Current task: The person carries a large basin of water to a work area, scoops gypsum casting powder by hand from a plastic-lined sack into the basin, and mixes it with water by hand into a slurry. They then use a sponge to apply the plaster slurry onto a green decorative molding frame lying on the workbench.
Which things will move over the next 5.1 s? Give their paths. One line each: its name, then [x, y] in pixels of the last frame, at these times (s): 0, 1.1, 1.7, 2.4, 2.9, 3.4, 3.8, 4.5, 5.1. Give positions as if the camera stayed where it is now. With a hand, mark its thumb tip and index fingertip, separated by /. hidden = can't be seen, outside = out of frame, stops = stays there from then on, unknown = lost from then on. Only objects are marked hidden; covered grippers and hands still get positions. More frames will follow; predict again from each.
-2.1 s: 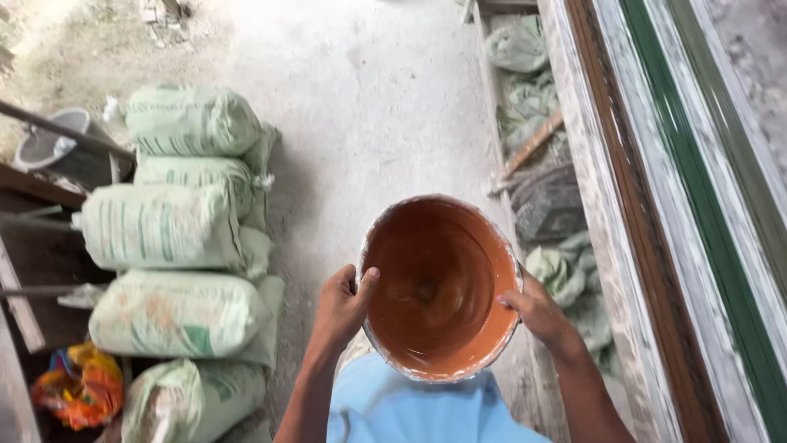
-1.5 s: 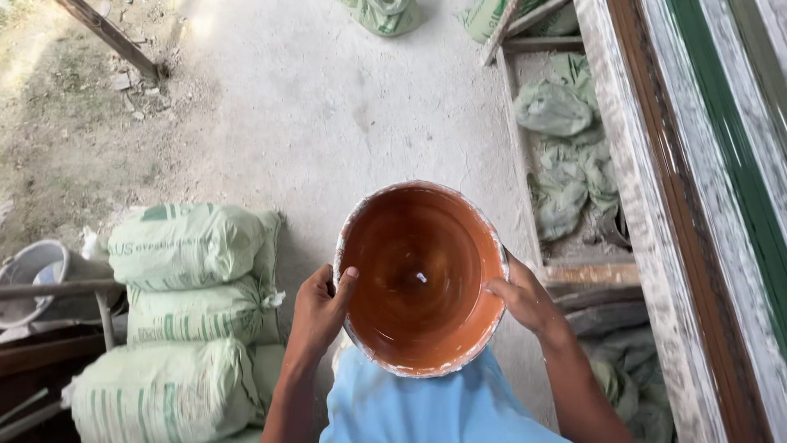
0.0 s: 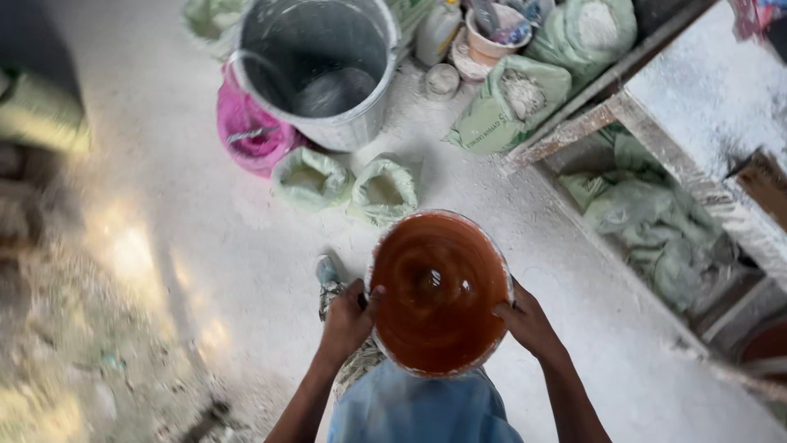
orange-brown plastic basin: [439, 293] [444, 236] [426, 194] stops
open green sack of gypsum powder: [385, 191] [385, 191] [385, 191] [383, 149] [382, 159] [383, 165] [379, 168] [376, 171] [370, 169]
left hand: [381, 288]/[368, 306] [419, 239]/[416, 242] [366, 186]/[366, 166] [347, 150]/[351, 144] [358, 147]/[368, 150] [341, 165]/[331, 165] [351, 161]/[355, 165] [361, 160]/[357, 141] [353, 159]/[352, 140]
right hand: [496, 309]/[490, 274] [468, 237]/[468, 226] [419, 172]/[437, 161] [419, 146]/[435, 143] [401, 153]/[409, 148] [416, 150]/[424, 131] [388, 133]/[395, 142] [382, 185]/[387, 182] [361, 180]/[360, 179]

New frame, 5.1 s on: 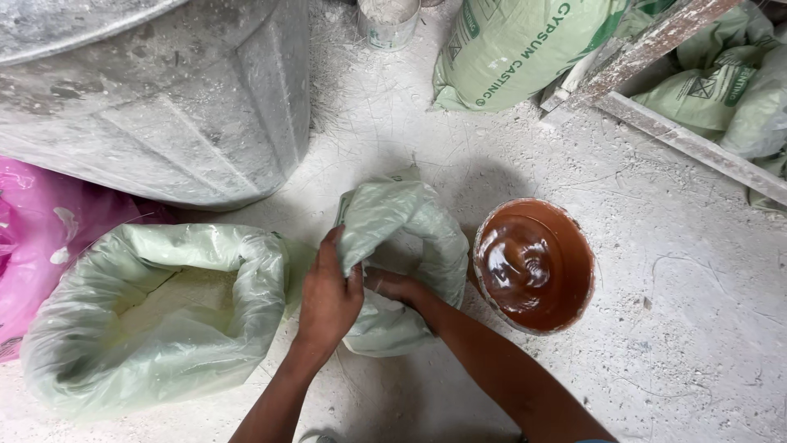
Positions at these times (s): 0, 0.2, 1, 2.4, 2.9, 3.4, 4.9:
open green sack of gypsum powder: [400, 266] [405, 268] [410, 274] [404, 271] [409, 273] [403, 275] [413, 282]
left hand: [357, 264]/[338, 226] [360, 264]/[338, 230] [416, 264]/[402, 231] [348, 263]/[346, 253] [352, 267]/[347, 256] [370, 281]/[347, 250] [373, 291]/[369, 291]
right hand: [357, 279]/[350, 276] [384, 287]/[369, 290] [537, 243]/[516, 238] [357, 284]/[351, 266] [362, 311]/[351, 303] [392, 279]/[375, 272] [377, 303]/[384, 287]

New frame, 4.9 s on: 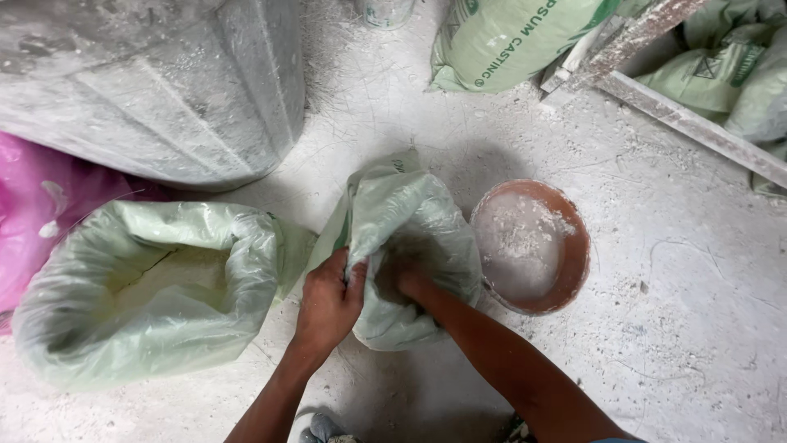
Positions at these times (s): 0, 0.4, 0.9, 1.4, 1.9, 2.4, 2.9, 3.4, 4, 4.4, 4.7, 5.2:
open green sack of gypsum powder: [403, 256] [398, 253] [407, 254] [419, 257] [419, 257] [405, 252] [408, 261] [418, 263] [419, 262] [419, 262] [417, 261] [365, 213]
left hand: [362, 262]/[358, 262] [353, 256]/[348, 246] [359, 254]/[353, 249] [386, 261]/[365, 226] [387, 260]/[359, 217] [364, 253]/[347, 230] [374, 280]/[367, 253] [373, 260]/[365, 239] [383, 256]/[345, 221] [380, 257]/[344, 223] [370, 259]/[346, 236] [265, 210]/[261, 200]
right hand: [372, 281]/[379, 266] [366, 214]/[367, 211] [386, 278]/[370, 284] [468, 238]/[446, 238] [552, 217]/[533, 219] [386, 241]/[386, 232] [386, 231]/[389, 225] [374, 285]/[365, 287] [475, 236]/[449, 232] [532, 216]/[522, 212] [498, 224]/[502, 227] [400, 140]/[407, 114]

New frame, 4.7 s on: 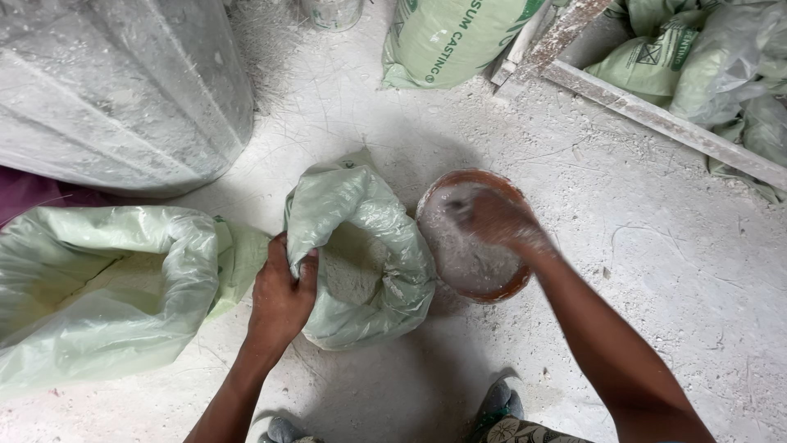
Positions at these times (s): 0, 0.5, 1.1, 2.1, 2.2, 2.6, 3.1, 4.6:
open green sack of gypsum powder: [359, 252] [312, 210] [337, 244] [349, 250] [349, 250] [349, 250] [358, 250] [356, 256]
left hand: [311, 253]/[290, 232] [206, 210]/[204, 201] [281, 254]/[278, 244] [308, 241]/[270, 205] [309, 240]/[269, 202] [306, 246]/[258, 207] [317, 258]/[301, 225] [312, 247]/[280, 208]
right hand: [451, 215]/[458, 219] [348, 137]/[356, 113] [330, 226]/[338, 208] [471, 223]/[446, 211] [484, 213]/[463, 203] [500, 219]/[488, 207] [333, 251]/[331, 237] [361, 261]/[345, 255]

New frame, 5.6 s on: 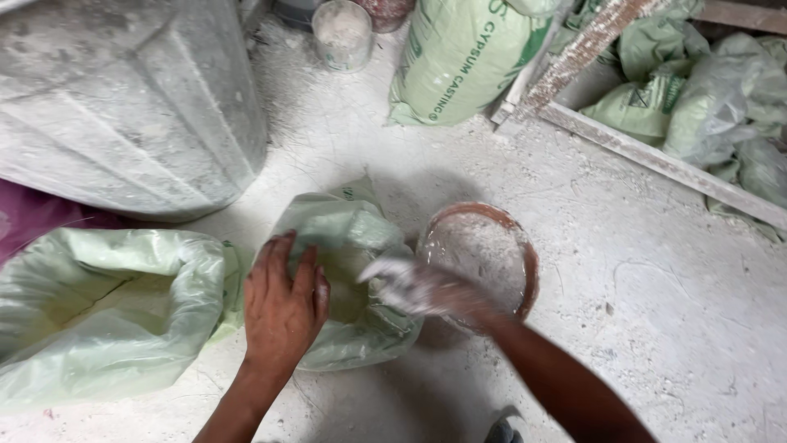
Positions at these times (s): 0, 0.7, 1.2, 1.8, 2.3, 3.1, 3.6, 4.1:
open green sack of gypsum powder: [341, 277] [342, 270] [337, 270] [350, 274] [350, 274] [360, 276] [355, 276] [353, 274]
left hand: [319, 270]/[310, 244] [280, 261]/[271, 235] [305, 269]/[299, 239] [315, 262]/[288, 226] [370, 283]/[362, 263] [318, 271]/[289, 235] [300, 279]/[289, 247] [306, 273]/[298, 240]
right hand: [386, 295]/[375, 280] [331, 279]/[332, 274] [318, 294]/[320, 294] [356, 274]/[340, 278] [496, 237]/[476, 239] [343, 302]/[339, 295] [332, 280]/[335, 268] [327, 315]/[326, 312]

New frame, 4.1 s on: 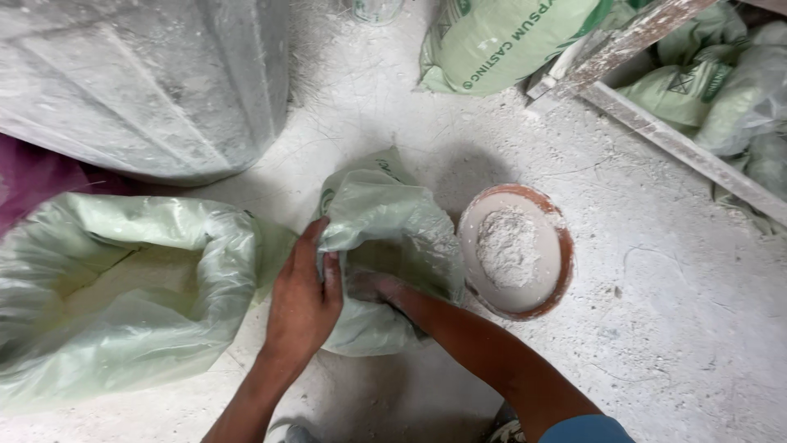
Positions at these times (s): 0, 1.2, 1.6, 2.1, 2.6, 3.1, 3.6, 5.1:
orange-brown plastic basin: [515, 251] [515, 251] [515, 251] [515, 251] [504, 267] outside hidden outside
open green sack of gypsum powder: [389, 258] [327, 212] [336, 212] stops
left hand: [332, 253]/[322, 216] [323, 165]/[306, 163] [424, 355]/[417, 340] [447, 301]/[435, 290] [455, 293]/[452, 292] outside unknown
right hand: [331, 288]/[328, 284] [515, 230]/[510, 233] [494, 254]/[480, 240] [544, 215]/[554, 200] [532, 230]/[527, 235] [711, 388]/[698, 381] outside outside

